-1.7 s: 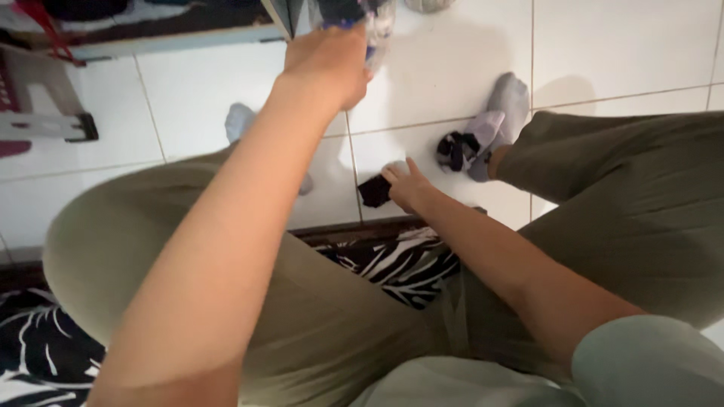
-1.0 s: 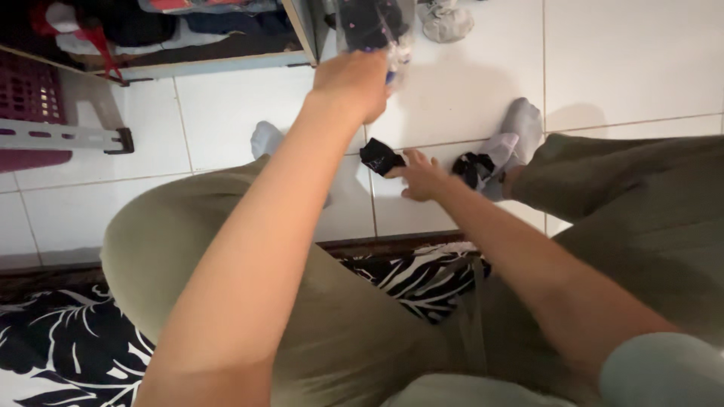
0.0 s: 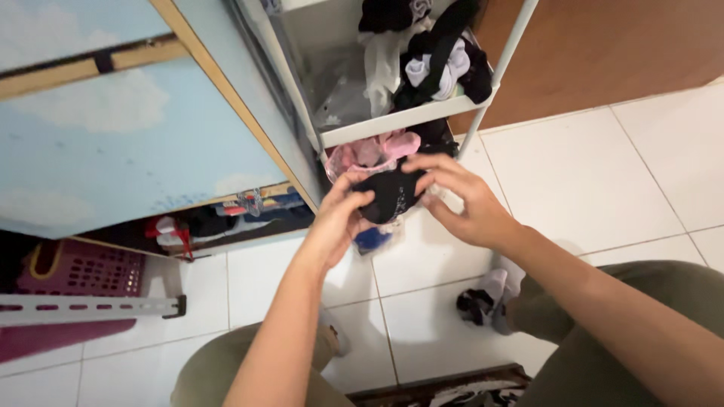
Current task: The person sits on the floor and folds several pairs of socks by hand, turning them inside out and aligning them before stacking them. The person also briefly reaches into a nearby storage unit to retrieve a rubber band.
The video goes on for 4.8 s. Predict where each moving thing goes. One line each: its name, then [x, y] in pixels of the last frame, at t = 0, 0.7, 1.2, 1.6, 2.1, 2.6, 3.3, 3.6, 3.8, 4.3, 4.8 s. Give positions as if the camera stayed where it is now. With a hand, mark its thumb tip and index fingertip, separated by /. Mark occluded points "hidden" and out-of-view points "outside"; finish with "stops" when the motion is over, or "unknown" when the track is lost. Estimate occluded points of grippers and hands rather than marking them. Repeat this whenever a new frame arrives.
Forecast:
black Adidas sock: [388, 194] [394, 164] [404, 190] [413, 206] [398, 176] [403, 176] [386, 182] [382, 177] [383, 190] [398, 185] [395, 178]
black Adidas sock: hidden hidden hidden hidden hidden [459, 205] [455, 210] [450, 220] [445, 224] [455, 179] [478, 158]
left hand: [370, 188]/[370, 178] [395, 201]/[375, 169] [390, 208]/[389, 168] [390, 225]/[406, 193] [388, 209]/[390, 171] [373, 201]/[383, 167] [325, 163]/[342, 166] [314, 153]/[342, 146] [335, 160]/[343, 157] [405, 207]/[391, 168] [367, 181]/[378, 176]
right hand: [425, 200]/[419, 191] [411, 190]/[410, 167] [428, 164]/[421, 168] [424, 166]/[421, 172] [402, 197]/[410, 157] [441, 193]/[418, 154] [470, 182]/[444, 168] [464, 194]/[440, 179] [460, 195]/[435, 177] [447, 173]/[429, 152] [466, 142]/[449, 123]

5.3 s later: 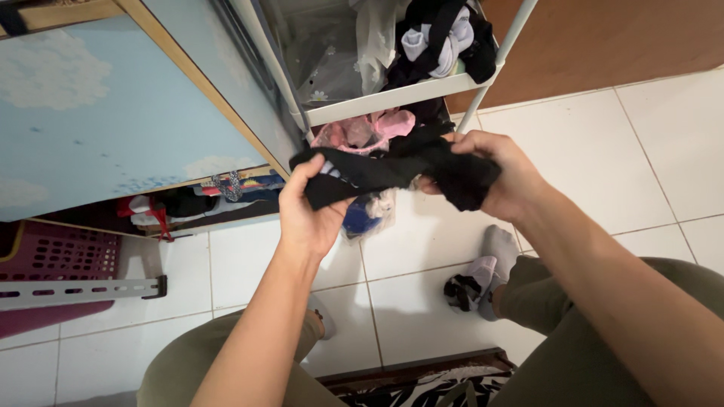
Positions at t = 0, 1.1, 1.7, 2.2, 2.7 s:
black Adidas sock: [356, 174] [371, 188] [371, 185] [321, 154] [315, 142]
black Adidas sock: [464, 177] [435, 191] [432, 166] [387, 171] [381, 182]
left hand: [318, 156]/[339, 148] [331, 156]/[362, 159] [331, 156]/[365, 161] [334, 156]/[361, 154] [329, 163]/[339, 150]
right hand: [458, 139]/[434, 145] [412, 168]/[400, 168] [418, 166]/[414, 162] [404, 207]/[393, 165] [424, 163]/[425, 178]

